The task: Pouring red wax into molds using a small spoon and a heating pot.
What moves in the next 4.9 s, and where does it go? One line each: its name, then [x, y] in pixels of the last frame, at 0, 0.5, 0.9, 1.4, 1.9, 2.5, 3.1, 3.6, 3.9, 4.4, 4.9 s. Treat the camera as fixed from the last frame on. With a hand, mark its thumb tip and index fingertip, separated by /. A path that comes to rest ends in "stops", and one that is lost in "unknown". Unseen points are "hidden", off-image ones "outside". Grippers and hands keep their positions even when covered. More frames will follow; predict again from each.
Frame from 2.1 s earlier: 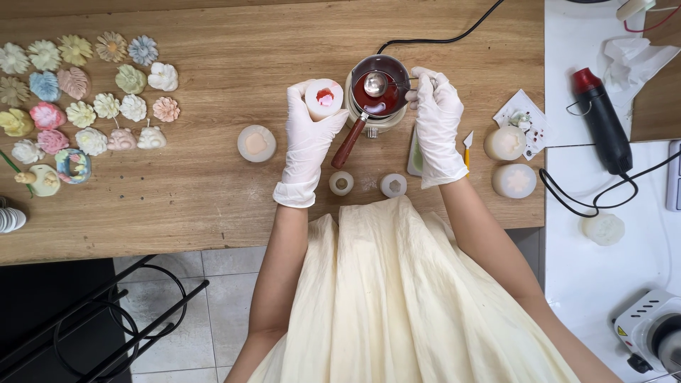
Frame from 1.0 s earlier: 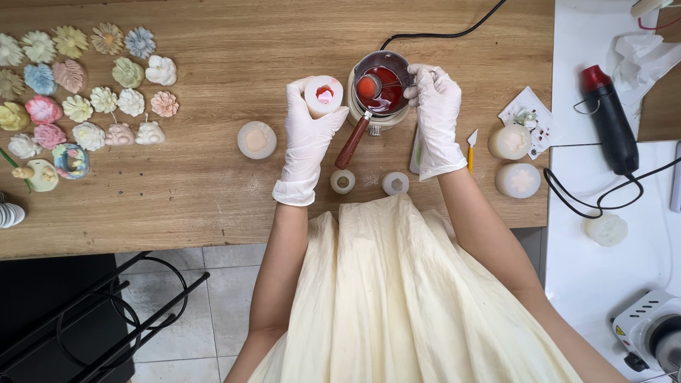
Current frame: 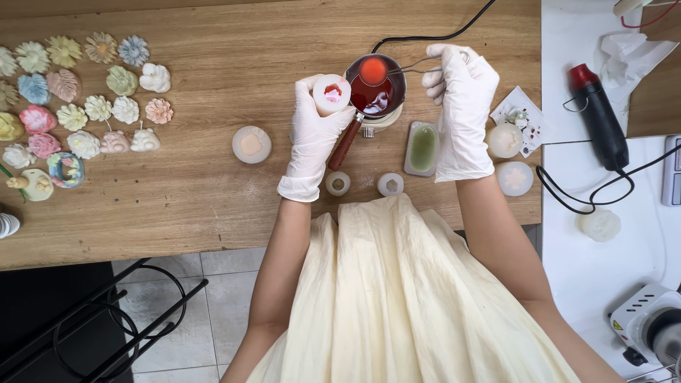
small metal spoon: [373, 71] [365, 75] [366, 73] [368, 69] [365, 73] [376, 81] [369, 85] [364, 89] [363, 90] [365, 81] [356, 78]
white cylindrical silicone mold with red wax: [332, 94] [349, 93] [356, 91] [356, 89] [356, 89] [329, 93] [321, 96] [321, 97] [321, 97] [325, 95] [340, 95]
left hand: [356, 108]/[326, 83] [376, 104]/[346, 78] [380, 105]/[351, 74] [380, 104]/[351, 72] [380, 103]/[352, 71] [355, 106]/[326, 80] [347, 108]/[318, 83] [348, 109]/[318, 86] [347, 109]/[319, 84] [350, 110]/[322, 83] [365, 109]/[336, 81]
right hand: [452, 46]/[432, 53] [449, 44]/[429, 52] [438, 54]/[422, 54] [427, 73]/[419, 57] [420, 86]/[412, 67] [437, 66]/[424, 67] [418, 72]/[408, 70] [418, 72]/[407, 74] [420, 72]/[407, 74] [434, 60]/[418, 64] [442, 51]/[421, 55]

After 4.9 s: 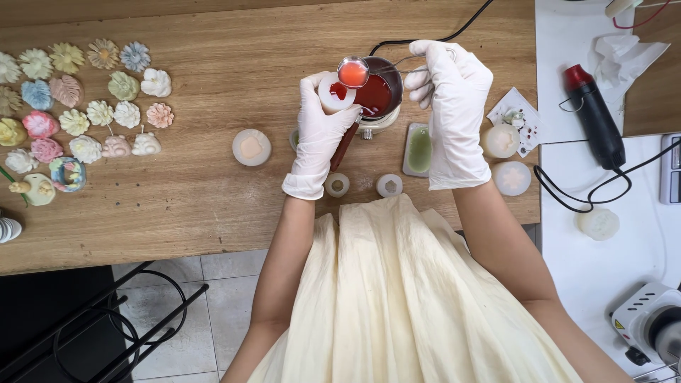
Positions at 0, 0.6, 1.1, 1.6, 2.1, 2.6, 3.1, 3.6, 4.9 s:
small metal spoon: [353, 73] [349, 75] [349, 70] [351, 72] [372, 72] [367, 86] [360, 91] [359, 91] [369, 74]
white cylindrical silicone mold with red wax: [337, 93] [343, 92] [344, 92] [342, 91] [325, 93] [317, 97] [317, 98] [316, 98] [336, 94]
left hand: [362, 106]/[333, 79] [368, 105]/[339, 75] [368, 104]/[340, 74] [367, 104]/[339, 75] [351, 107]/[320, 81] [342, 110]/[312, 85] [342, 110]/[313, 86] [342, 110]/[314, 86] [361, 109]/[332, 82]
right hand: [437, 44]/[416, 50] [410, 63]/[398, 56] [402, 79]/[395, 60] [407, 81]/[400, 63] [438, 59]/[424, 59] [414, 75]/[404, 74] [412, 74]/[401, 76] [410, 73]/[399, 76] [447, 45]/[430, 52]

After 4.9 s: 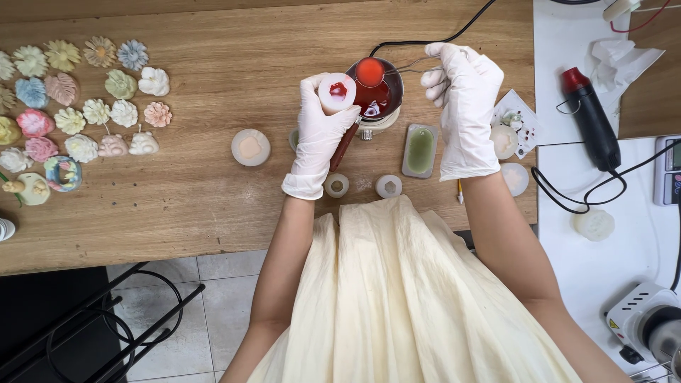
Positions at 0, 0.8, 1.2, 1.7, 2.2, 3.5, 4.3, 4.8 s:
small metal spoon: [370, 72] [363, 76] [364, 73] [359, 72] [358, 75] [388, 56] [397, 66] [400, 67]
white cylindrical silicone mold with red wax: [337, 93] [351, 92] [350, 92] [349, 92] [349, 92] [382, 144] [383, 168] [381, 167]
left hand: [362, 108]/[333, 81] [376, 107]/[347, 76] [374, 106]/[345, 75] [372, 105]/[343, 75] [372, 106]/[343, 76] [400, 158]/[375, 128] [393, 181]/[380, 148] [393, 181]/[380, 149]
right hand: [449, 44]/[431, 51] [436, 48]/[421, 53] [420, 58]/[410, 51] [405, 80]/[399, 60] [402, 87]/[396, 67] [449, 51]/[434, 48] [463, 57]/[446, 55] [465, 63]/[449, 58]

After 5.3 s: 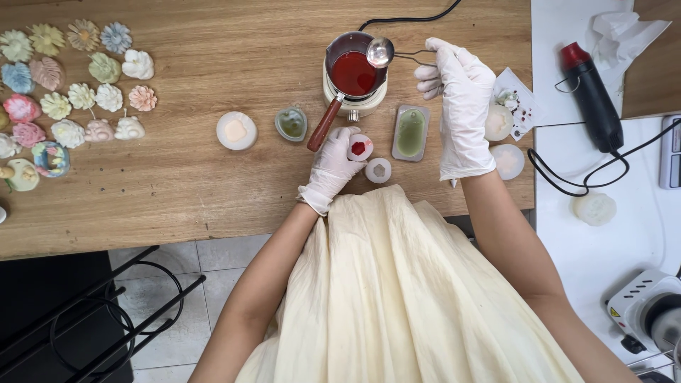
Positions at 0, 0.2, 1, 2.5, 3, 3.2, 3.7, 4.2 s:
small metal spoon: [380, 53] [379, 54] [361, 66] [346, 77] [358, 72] [365, 84] [378, 120] [377, 135]
left hand: [368, 162]/[357, 131] [364, 164]/[358, 131] [358, 161]/[358, 133] [333, 177]/[331, 157] [320, 171]/[320, 155] [318, 167]/[318, 154] [310, 162]/[310, 149] [307, 160]/[307, 149]
right hand: [444, 49]/[430, 44] [444, 50]/[430, 45] [409, 53]/[399, 51] [407, 59]/[392, 63] [428, 59]/[412, 61] [439, 71]/[422, 73] [442, 110]/[427, 111] [429, 128]/[418, 126]

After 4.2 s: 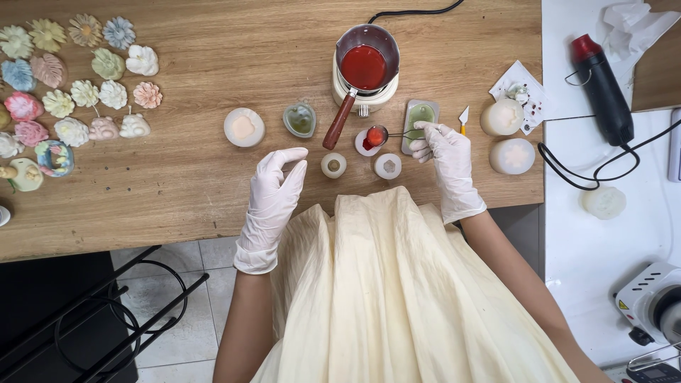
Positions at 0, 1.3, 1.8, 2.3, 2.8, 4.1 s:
small metal spoon: [377, 135] [376, 140] [383, 100] [354, 68] [351, 68] [349, 73]
right hand: [429, 128]/[418, 126] [397, 170]/[390, 149] [459, 98]/[441, 95] [402, 59]/[391, 57] stops

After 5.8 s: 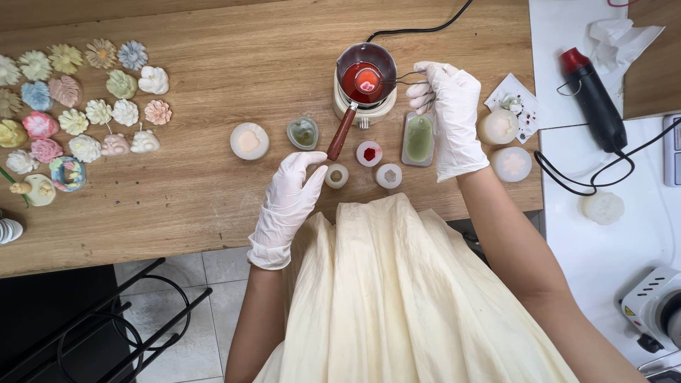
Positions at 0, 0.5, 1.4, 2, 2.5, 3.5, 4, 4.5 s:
small metal spoon: [367, 81] [377, 98] [378, 143] [378, 142] [377, 141] [375, 142] [387, 112] [369, 75]
right hand: [433, 65]/[418, 68] [449, 85]/[432, 87] [430, 132]/[419, 134] [425, 134]/[414, 134] [418, 137]/[409, 133] [398, 171]/[388, 150] [454, 107]/[438, 105] [420, 60]/[408, 61]

